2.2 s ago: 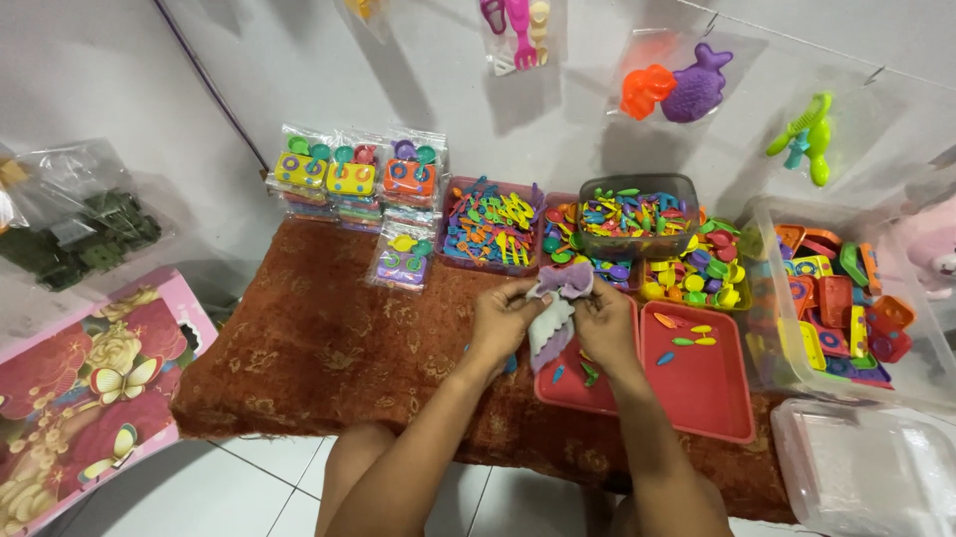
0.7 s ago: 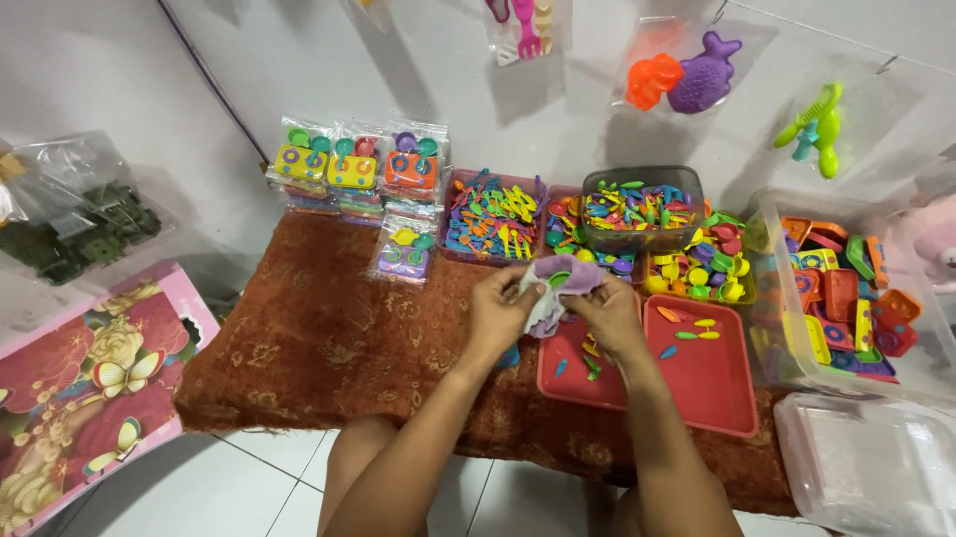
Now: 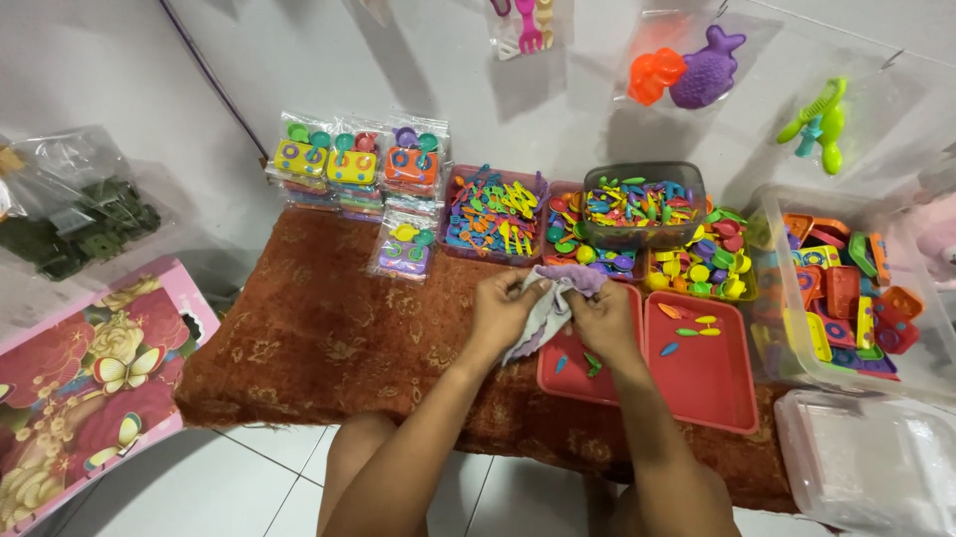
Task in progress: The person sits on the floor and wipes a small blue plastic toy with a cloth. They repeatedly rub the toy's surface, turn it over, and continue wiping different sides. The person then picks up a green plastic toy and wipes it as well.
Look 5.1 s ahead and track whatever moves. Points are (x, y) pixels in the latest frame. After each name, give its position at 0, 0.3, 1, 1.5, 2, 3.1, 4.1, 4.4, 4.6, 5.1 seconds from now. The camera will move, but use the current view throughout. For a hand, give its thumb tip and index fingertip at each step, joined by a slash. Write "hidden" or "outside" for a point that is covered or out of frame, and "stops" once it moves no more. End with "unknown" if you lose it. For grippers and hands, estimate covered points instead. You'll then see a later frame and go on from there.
purple and white cloth: (550, 306) (549, 307) (553, 299) (555, 296) (548, 301) (549, 298) (549, 297) (546, 296) (525, 288) (454, 256)
green toy pan: hidden hidden hidden hidden hidden hidden hidden (554, 287) (550, 289) (512, 322)
left hand: (545, 287)/(543, 276) (553, 294)/(544, 282) (544, 286)/(542, 275) (547, 289)/(546, 278) (538, 285)/(540, 276) (534, 286)/(535, 275) (538, 285)/(536, 274) (525, 280)/(529, 265) (524, 275)/(521, 262) (399, 236)/(413, 232)
right hand: (561, 291)/(555, 281) (560, 293)/(558, 282) (563, 283)/(562, 282) (564, 285)/(563, 268) (547, 290)/(556, 269) (563, 285)/(561, 297) (568, 308)/(568, 255) (571, 276)/(574, 264) (556, 287)/(556, 276) (531, 318)/(522, 312)

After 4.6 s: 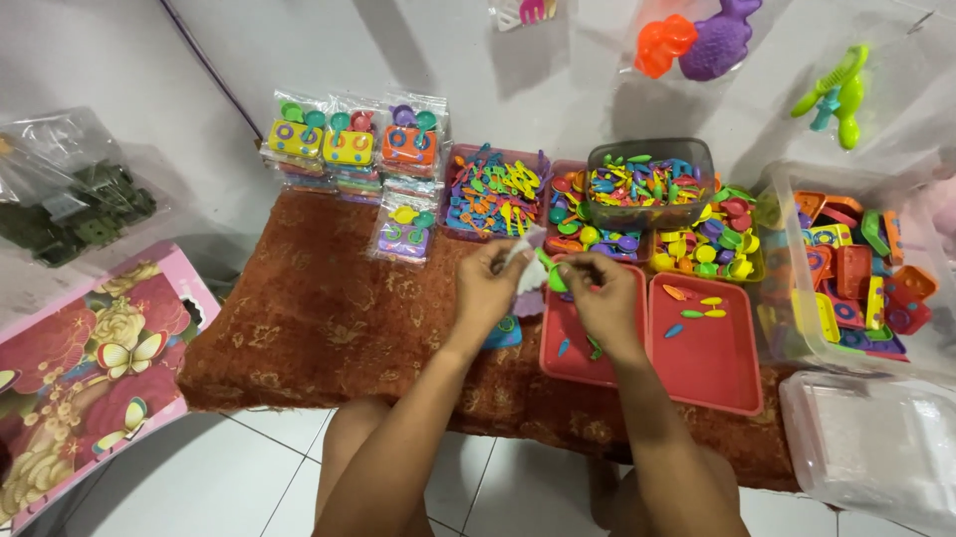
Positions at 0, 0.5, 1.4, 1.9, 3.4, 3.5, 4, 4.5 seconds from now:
purple and white cloth: (527, 273) (454, 239) (415, 234) (415, 233) (540, 254) (543, 254) (558, 255) (555, 273)
green toy pan: (554, 274) (514, 308) (496, 305) (496, 305) hidden hidden hidden hidden
orange toy utensil set: hidden hidden hidden (517, 176) (535, 247) (541, 254) (538, 280) (534, 306)
left hand: (526, 259)/(524, 246) (397, 219)/(412, 215) (369, 231)/(379, 206) (388, 229)/(397, 218) (545, 251)/(538, 250) (506, 225)/(532, 234) (546, 261)/(544, 243) (553, 262)/(545, 247)
right hand: (560, 271)/(560, 261) (533, 304)/(524, 297) (490, 215)/(496, 212) (528, 175)/(535, 170) (566, 253)/(565, 255) (577, 248)/(574, 247) (571, 267)/(580, 255) (567, 267)/(574, 264)

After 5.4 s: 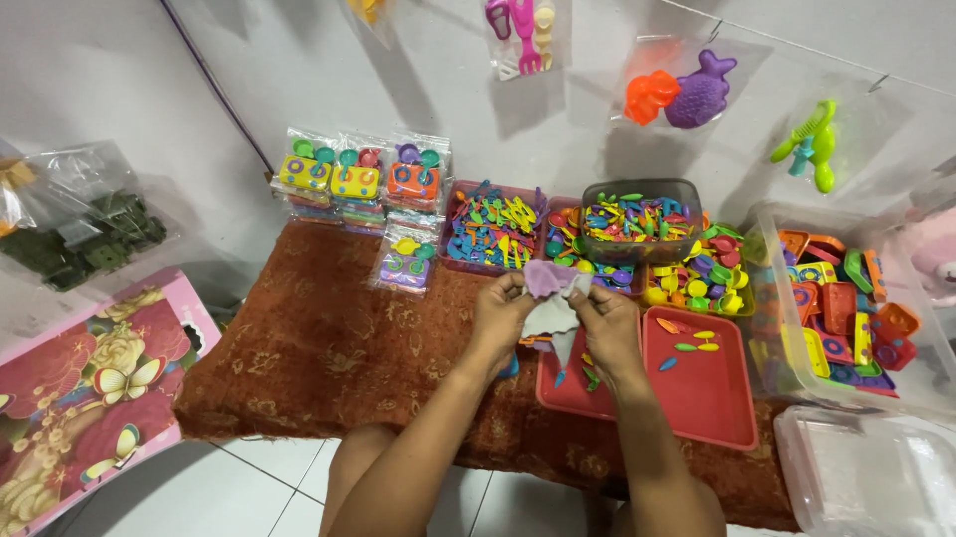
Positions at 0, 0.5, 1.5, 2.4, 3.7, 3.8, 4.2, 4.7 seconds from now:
purple and white cloth: (551, 303) (552, 299) (555, 290) (555, 290) (550, 285) (551, 285) (546, 283) (541, 284)
orange toy utensil set: (538, 345) hidden hidden hidden (533, 324) (534, 325) (531, 323) (544, 290)
left hand: (547, 293)/(541, 281) (548, 294)/(543, 278) (551, 295)/(540, 278) (553, 301)/(545, 281) (546, 296)/(536, 280) (547, 297)/(541, 281) (545, 294)/(531, 280) (531, 282)/(527, 272)

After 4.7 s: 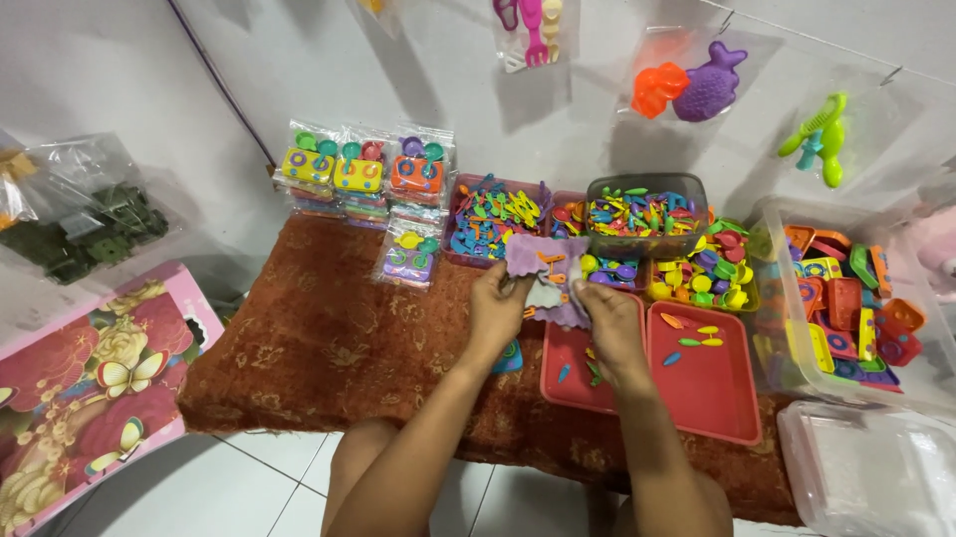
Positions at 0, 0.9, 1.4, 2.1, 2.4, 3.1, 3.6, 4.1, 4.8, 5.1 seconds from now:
purple and white cloth: (545, 277) (553, 275) (557, 277) (559, 275) (550, 275) (557, 273) (558, 273) (554, 278) (560, 291) (560, 286)
orange toy utensil set: (548, 283) hidden hidden hidden hidden hidden hidden hidden hidden (572, 317)
left hand: (535, 276)/(531, 265) (558, 296)/(541, 273) (556, 302)/(547, 275) (556, 298)/(545, 271) (555, 299)/(542, 273) (554, 297)/(541, 271) (552, 283)/(545, 271) (555, 289)/(547, 278) (560, 296)/(552, 285) (550, 287)/(553, 275)
right hand: (576, 283)/(570, 288) (570, 293)/(581, 284) (572, 291)/(583, 283) (577, 289)/(586, 280) (572, 296)/(580, 284) (585, 281)/(589, 279) (580, 286)/(582, 285) (573, 290)/(575, 291) (590, 278)/(583, 278) (575, 293)/(582, 279)

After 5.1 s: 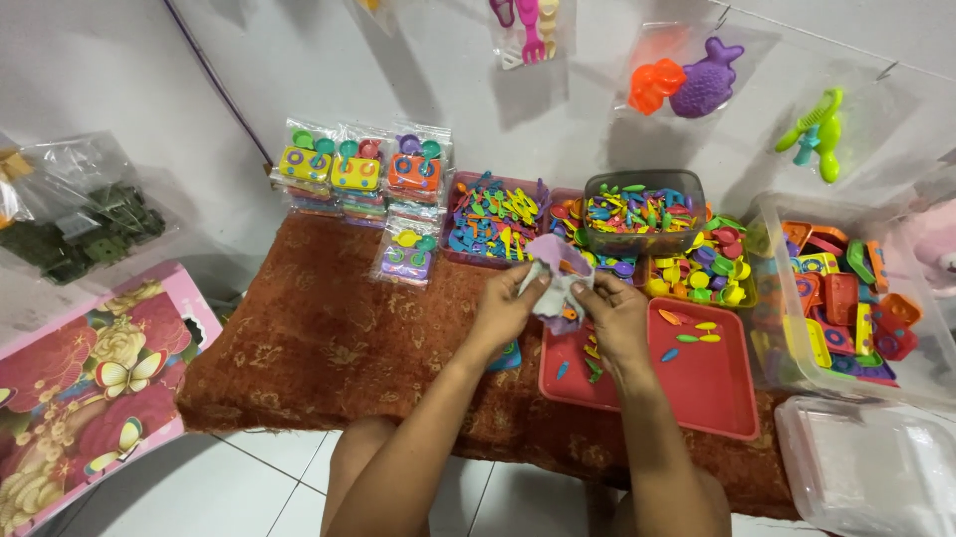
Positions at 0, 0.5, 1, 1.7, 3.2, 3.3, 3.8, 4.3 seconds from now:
purple and white cloth: (557, 280) (557, 295) (554, 300) (553, 278) (556, 287) (555, 283) (522, 270) (476, 247)
orange toy utensil set: (569, 312) (561, 294) (560, 291) (559, 280) (569, 285) (568, 281) (599, 268) (505, 334)
left hand: (547, 281)/(550, 270) (545, 287)/(550, 279) (549, 291)/(552, 281) (540, 283)/(536, 268) (544, 290)/(542, 267) (542, 290)/(539, 264) (508, 259)/(509, 261) (395, 241)/(436, 222)
right hand: (572, 288)/(579, 273) (575, 285)/(577, 283) (574, 286)/(568, 288) (576, 282)/(584, 261) (596, 281)/(594, 266) (609, 282)/(603, 264) (616, 270)/(609, 262) (522, 330)/(526, 318)

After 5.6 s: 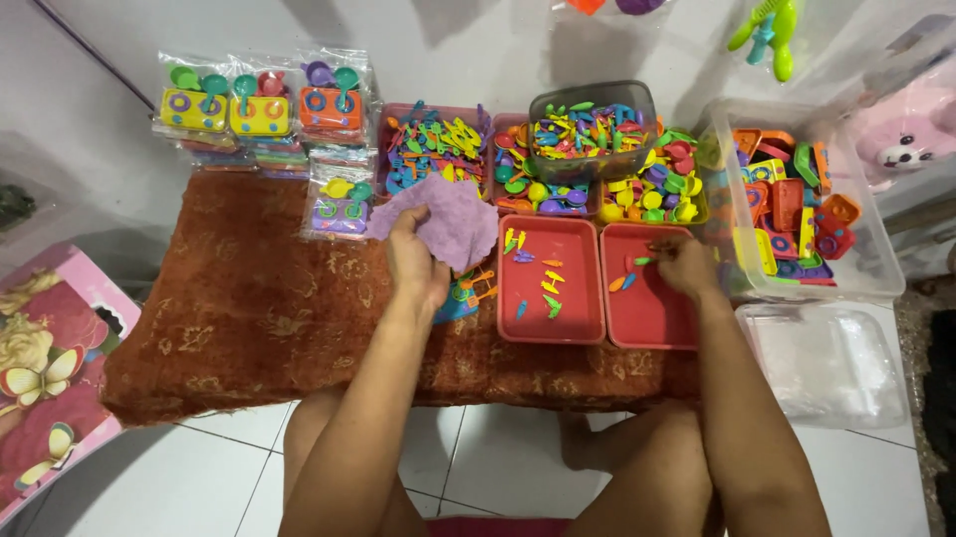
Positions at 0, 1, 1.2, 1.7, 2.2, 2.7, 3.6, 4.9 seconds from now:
purple and white cloth: (442, 221) (439, 216) (457, 222) (471, 220) (475, 206) (477, 223) (482, 224) (483, 230)
small green toy piece: hidden (624, 135) (551, 167) (482, 232) (480, 229) (493, 210) (498, 217) (500, 225)
left hand: (422, 205)/(427, 203) (423, 180)/(427, 192) (443, 193)/(455, 200) (452, 195)/(477, 202) (466, 189)/(489, 200) (462, 193)/(488, 202) (467, 189)/(496, 201) (475, 189)/(504, 198)
right hand: (661, 257)/(655, 248) (630, 136)/(632, 129) (568, 172)/(563, 172) (497, 248)/(479, 245) (492, 241)/(483, 239) (510, 221)/(495, 221) (507, 226)/(499, 221) (507, 233)/(504, 230)

